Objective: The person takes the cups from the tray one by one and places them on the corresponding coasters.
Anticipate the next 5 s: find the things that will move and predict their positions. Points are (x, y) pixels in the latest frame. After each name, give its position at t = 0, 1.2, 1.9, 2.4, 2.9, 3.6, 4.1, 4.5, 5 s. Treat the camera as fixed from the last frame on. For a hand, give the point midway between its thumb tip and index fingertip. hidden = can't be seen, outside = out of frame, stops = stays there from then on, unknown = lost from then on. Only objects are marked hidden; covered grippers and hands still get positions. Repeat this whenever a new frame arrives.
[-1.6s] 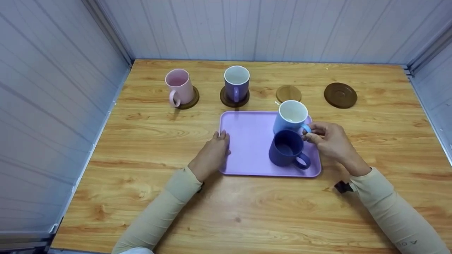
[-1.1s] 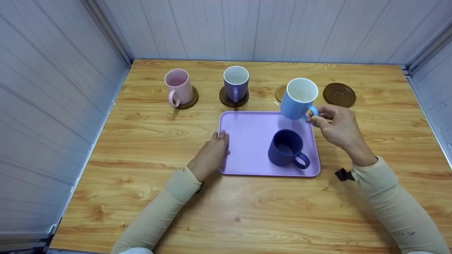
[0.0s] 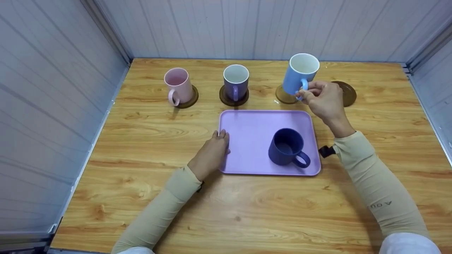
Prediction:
light blue mug: (301, 75) (294, 82) stops
right hand: (297, 90) (289, 96) (287, 96) (287, 97) (287, 96) (301, 84) (310, 88) (307, 111) (302, 142)

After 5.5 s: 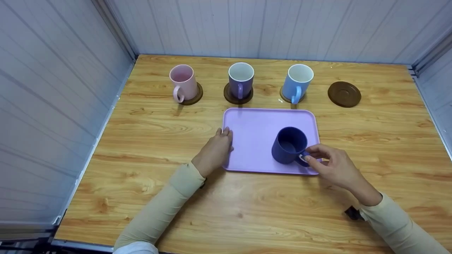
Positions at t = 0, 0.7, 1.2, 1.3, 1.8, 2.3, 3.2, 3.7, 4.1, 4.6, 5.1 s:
dark navy blue mug: (290, 145) (290, 145) (290, 145) (290, 145) (289, 145) (298, 132) (336, 85) (345, 75) (351, 77) (354, 82) (353, 84)
right hand: (302, 155) (302, 160) (302, 161) (302, 161) (302, 159) (312, 146) (343, 100) (349, 87) (353, 88) (353, 92) (352, 94)

